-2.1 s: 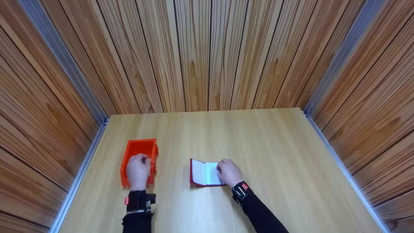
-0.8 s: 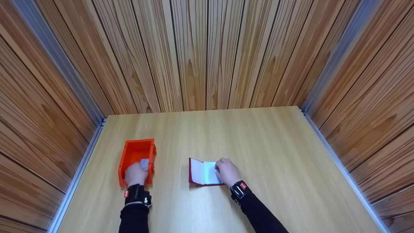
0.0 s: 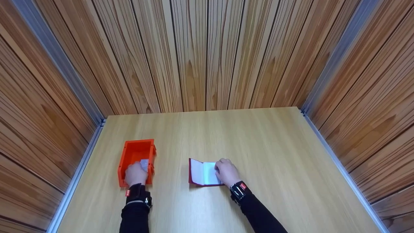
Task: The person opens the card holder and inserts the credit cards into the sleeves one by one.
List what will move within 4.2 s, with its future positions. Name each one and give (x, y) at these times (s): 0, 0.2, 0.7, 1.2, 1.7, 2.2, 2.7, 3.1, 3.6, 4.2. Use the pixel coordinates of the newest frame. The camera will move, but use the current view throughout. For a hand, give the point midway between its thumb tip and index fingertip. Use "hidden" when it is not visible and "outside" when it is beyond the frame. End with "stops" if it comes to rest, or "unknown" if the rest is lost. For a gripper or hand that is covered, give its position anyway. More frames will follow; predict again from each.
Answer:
white credit card: (144, 166) (144, 166) (144, 166) (144, 166) (143, 168) (142, 166) (141, 164) (139, 155) (147, 146) (166, 151)
left hand: (145, 171) (145, 171) (143, 170) (142, 168) (141, 168) (140, 167) (139, 163) (136, 153) (143, 146) (161, 150)

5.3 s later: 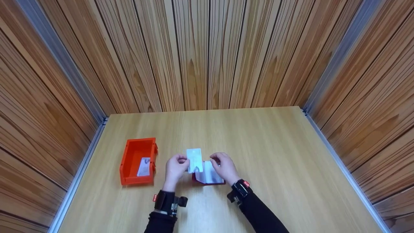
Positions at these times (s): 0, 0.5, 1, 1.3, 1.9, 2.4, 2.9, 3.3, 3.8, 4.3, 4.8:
white credit card: (195, 161) (201, 164) (203, 166) (203, 166) (209, 164) (211, 165) (210, 165) (209, 165) (208, 166) (207, 167) (207, 170)
left hand: (191, 161) (197, 164) (200, 166) (199, 165) (196, 163) (196, 167) (192, 170) (191, 172) stops

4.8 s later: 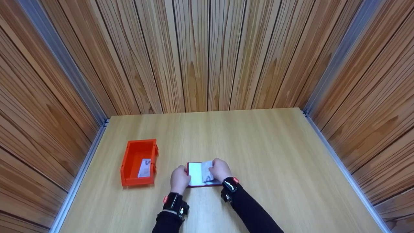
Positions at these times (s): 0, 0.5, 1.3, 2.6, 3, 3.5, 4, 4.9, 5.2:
white credit card: (207, 172) (207, 173) (204, 174) (198, 174) stops
right hand: (215, 169) (215, 170) (212, 169) (206, 171) (212, 163) (216, 162) (217, 165) (218, 167) (217, 169)

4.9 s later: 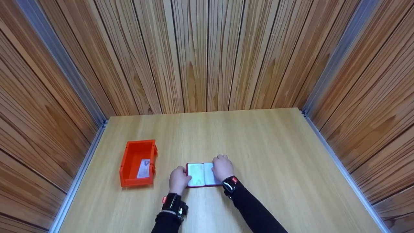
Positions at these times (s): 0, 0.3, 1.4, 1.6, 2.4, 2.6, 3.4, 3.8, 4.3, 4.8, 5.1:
right hand: (217, 167) (216, 169) (214, 168) (215, 169) (209, 166) (205, 163) (202, 164) (200, 170) (200, 175) stops

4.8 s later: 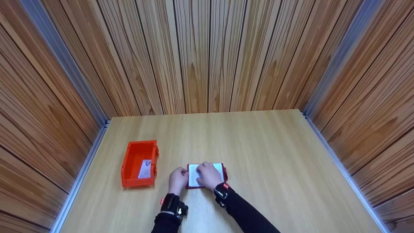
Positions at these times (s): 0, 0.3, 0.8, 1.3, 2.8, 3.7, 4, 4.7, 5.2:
left hand: (191, 173) (191, 174) (191, 175) (191, 175) (190, 171) (159, 153) (151, 154) (149, 167) (148, 167)
right hand: (201, 176) (201, 176) (201, 176) (207, 171) (222, 171) stops

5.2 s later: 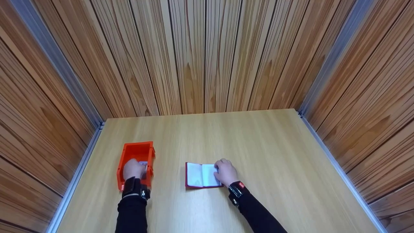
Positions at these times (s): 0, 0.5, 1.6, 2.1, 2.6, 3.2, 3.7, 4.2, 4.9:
white credit card: (144, 167) (144, 167) (143, 169) (142, 169) (142, 168) (141, 164) (137, 156) (141, 148) (163, 151)
left hand: (145, 169) (145, 170) (143, 170) (141, 169) (142, 170) (138, 162) (135, 153) (138, 145) (159, 147)

